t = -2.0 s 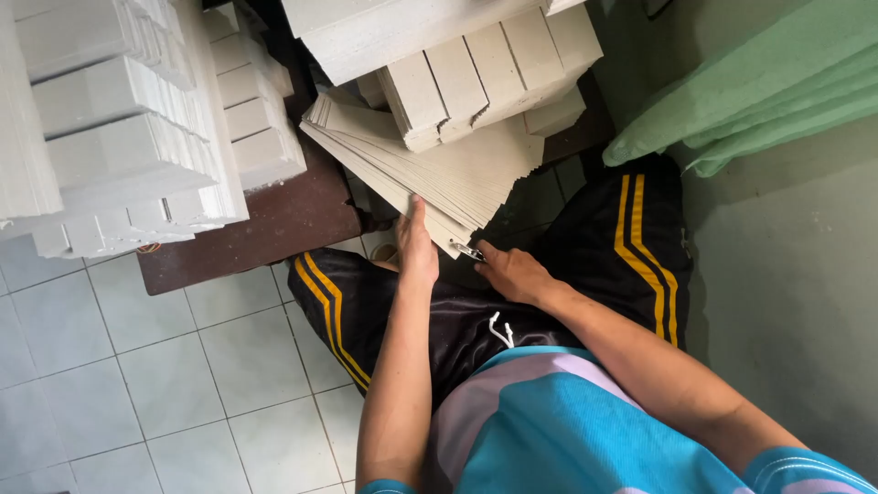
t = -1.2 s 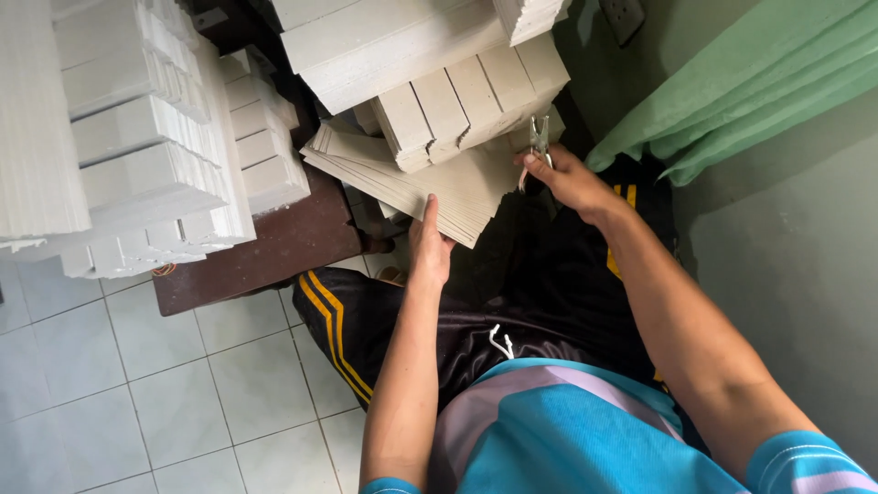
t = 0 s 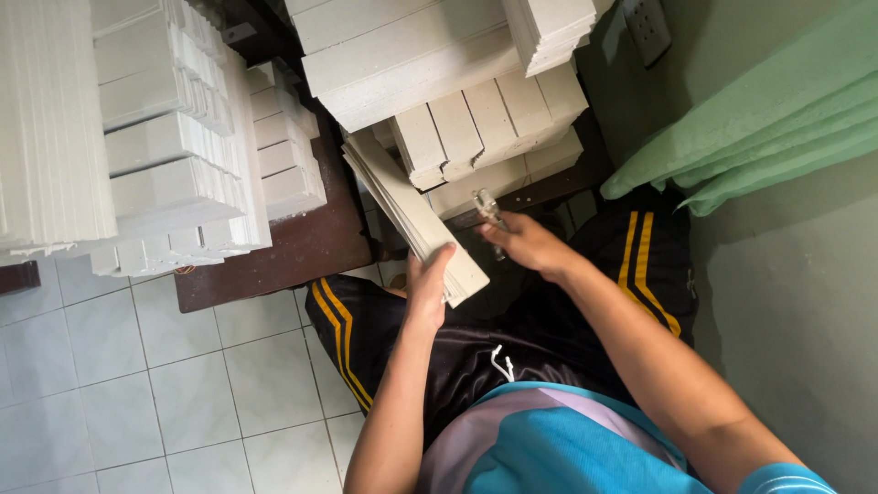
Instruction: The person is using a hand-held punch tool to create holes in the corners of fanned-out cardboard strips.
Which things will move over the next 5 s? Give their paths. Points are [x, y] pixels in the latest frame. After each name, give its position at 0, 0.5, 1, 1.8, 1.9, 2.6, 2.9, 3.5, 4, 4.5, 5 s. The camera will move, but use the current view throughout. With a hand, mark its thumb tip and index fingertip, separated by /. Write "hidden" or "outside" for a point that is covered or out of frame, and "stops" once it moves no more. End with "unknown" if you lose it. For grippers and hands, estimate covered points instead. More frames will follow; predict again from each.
metal hand-held hole punch: [491, 218] [448, 196] [459, 109] [475, 114] stops
bundle of cardboard strips: [414, 217] [394, 248] [342, 233] outside [318, 2] outside [369, 127] [307, 239] [282, 248] [278, 254] [328, 255]
left hand: [458, 243]/[435, 237] [427, 298]/[394, 276] [369, 330]/[353, 306] [334, 54]/[292, 27] [332, 43]/[284, 22] [306, 18]/outside [357, 213]/[324, 187] [331, 256]/[307, 241] [324, 251]/[275, 233] [327, 247]/[287, 228] [326, 261]/[321, 240]
right hand: [480, 227]/[481, 232] [449, 215]/[451, 191] [461, 125]/[470, 85] [512, 226]/[519, 195] [536, 225]/[542, 198] [557, 244]/[560, 221] [475, 244]/[478, 195] [292, 268]/[303, 251] [272, 285]/[234, 210] [267, 277]/[211, 227] [367, 269]/[312, 243]

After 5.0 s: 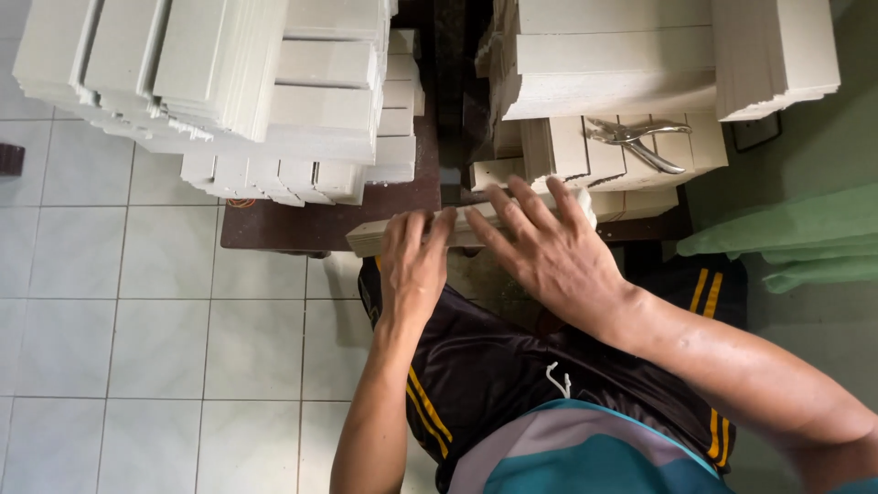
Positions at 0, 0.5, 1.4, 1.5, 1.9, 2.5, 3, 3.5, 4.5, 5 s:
bundle of cardboard strips: [466, 225] [441, 188] [332, 52] [325, 52] [306, 61] [312, 69] [312, 30] stops
left hand: [435, 232]/[448, 210] [442, 243]/[459, 229] [435, 265]/[432, 258] [435, 265]/[433, 258] [436, 264]/[434, 257] [436, 263]/[434, 255] [435, 262]/[434, 256] [438, 243]/[442, 238] outside outside
right hand: [505, 249]/[470, 207] [553, 243]/[550, 205] [321, 41]/[352, 51] [310, 44]/[330, 54] [300, 64]/[312, 81] [301, 71]/[330, 58] [328, 96]/[349, 38] [655, 220]/[665, 188] outside outside

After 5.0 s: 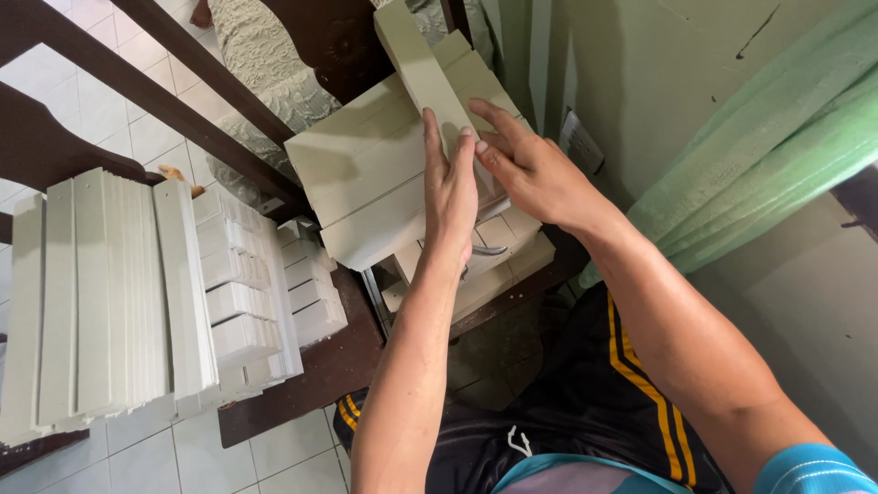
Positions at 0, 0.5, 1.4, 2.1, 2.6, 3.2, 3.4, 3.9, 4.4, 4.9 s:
metal hand-held hole punch: [481, 248] [481, 248] [481, 248] [481, 248] [481, 248] [462, 238] [466, 247] [524, 339] [530, 354] [535, 349]
bundle of cardboard strips: [436, 99] [438, 104] [345, 362] [413, 316] [422, 322] [424, 321] stops
left hand: [467, 127]/[425, 110] [450, 144]/[427, 107] [424, 397]/[401, 368] [446, 329]/[448, 331] [454, 331]/[455, 334] [446, 335]/[458, 324] [448, 335]/[459, 325] [446, 322]/[459, 316] [448, 333]/[463, 319] [458, 329]/[462, 320]
right hand: [481, 140]/[470, 100] [474, 158]/[471, 94] [469, 398]/[455, 357] [489, 271]/[475, 252] [473, 268]/[459, 229] [474, 254]/[474, 224] [473, 269]/[472, 236] [526, 352]/[513, 331] [521, 369]/[521, 373] [530, 364]/[538, 367]

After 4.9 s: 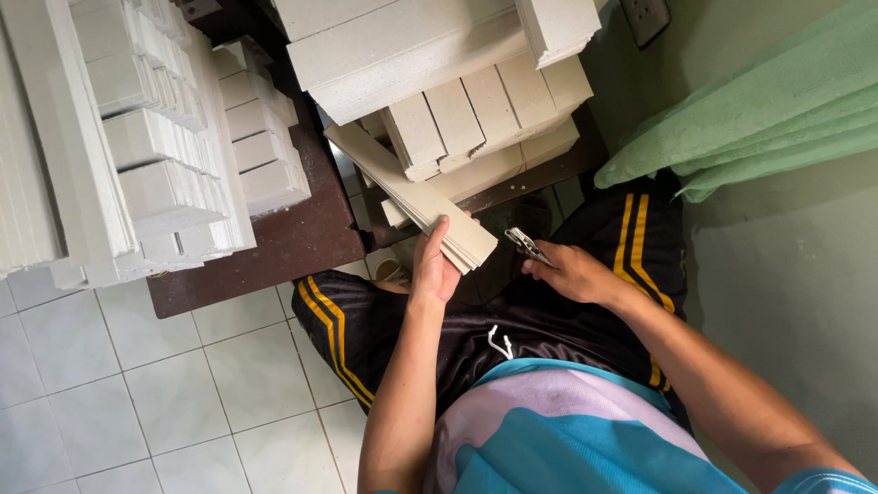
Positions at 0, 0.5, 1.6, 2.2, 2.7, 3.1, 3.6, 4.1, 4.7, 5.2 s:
metal hand-held hole punch: [530, 248] [516, 249] [504, 234] [515, 245] [501, 247] [499, 247] [517, 237] [519, 249] [497, 251] [500, 245]
left hand: [449, 217]/[452, 208] [454, 215]/[446, 209] [460, 213]/[444, 206] [452, 215]/[439, 205] [453, 217]/[439, 210] [455, 217]/[439, 209] [455, 209]/[442, 203] [445, 218]/[433, 211] stops
right hand: [524, 264]/[530, 268] [518, 266]/[527, 266] [514, 252]/[521, 242] [517, 259]/[523, 261] [500, 264]/[509, 268] [502, 268]/[503, 263] [521, 253]/[524, 252] [520, 264]/[524, 265] [496, 268]/[506, 273] [501, 265]/[502, 257]

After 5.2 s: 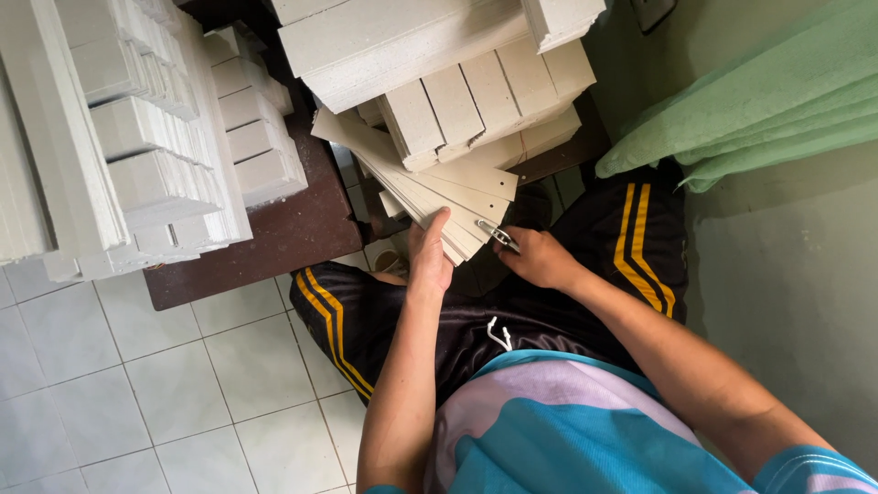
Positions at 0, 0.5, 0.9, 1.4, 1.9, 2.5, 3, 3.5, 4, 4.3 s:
right hand: [499, 257]/[500, 248] [505, 251]/[516, 247] [492, 262]/[505, 272] [487, 265]/[488, 262] [502, 253]/[503, 247] [507, 258]/[510, 256] [486, 268]/[494, 264] [502, 255]/[512, 245] [511, 257]/[516, 253] [505, 260]/[514, 255]

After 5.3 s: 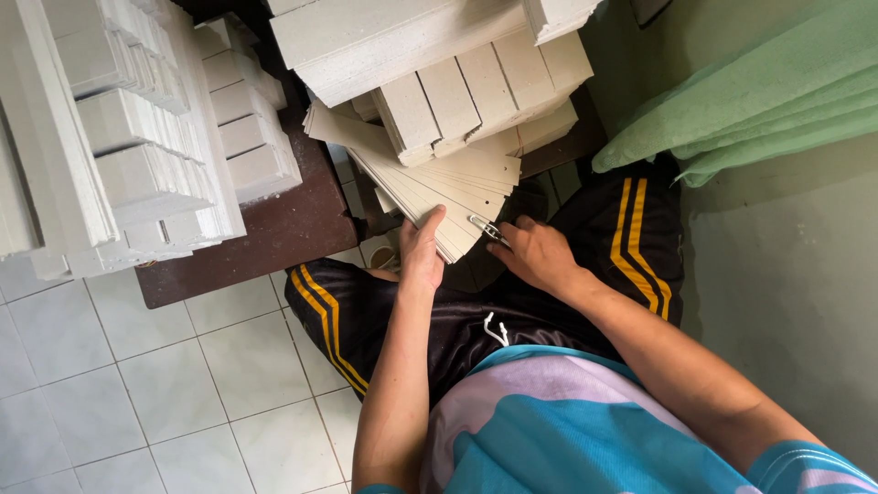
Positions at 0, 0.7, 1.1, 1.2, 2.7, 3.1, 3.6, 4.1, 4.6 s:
metal hand-held hole punch: [490, 231] [492, 247] [483, 246] [483, 245] [496, 246] [482, 245] [486, 237] [491, 238] [480, 246]
right hand: [494, 252]/[505, 239] [487, 262]/[504, 272] [475, 269]/[481, 264] [476, 268]/[481, 262] [494, 260]/[508, 269] [480, 260]/[490, 267] [491, 254]/[492, 248] [491, 256]/[502, 249] [476, 262]/[483, 268]

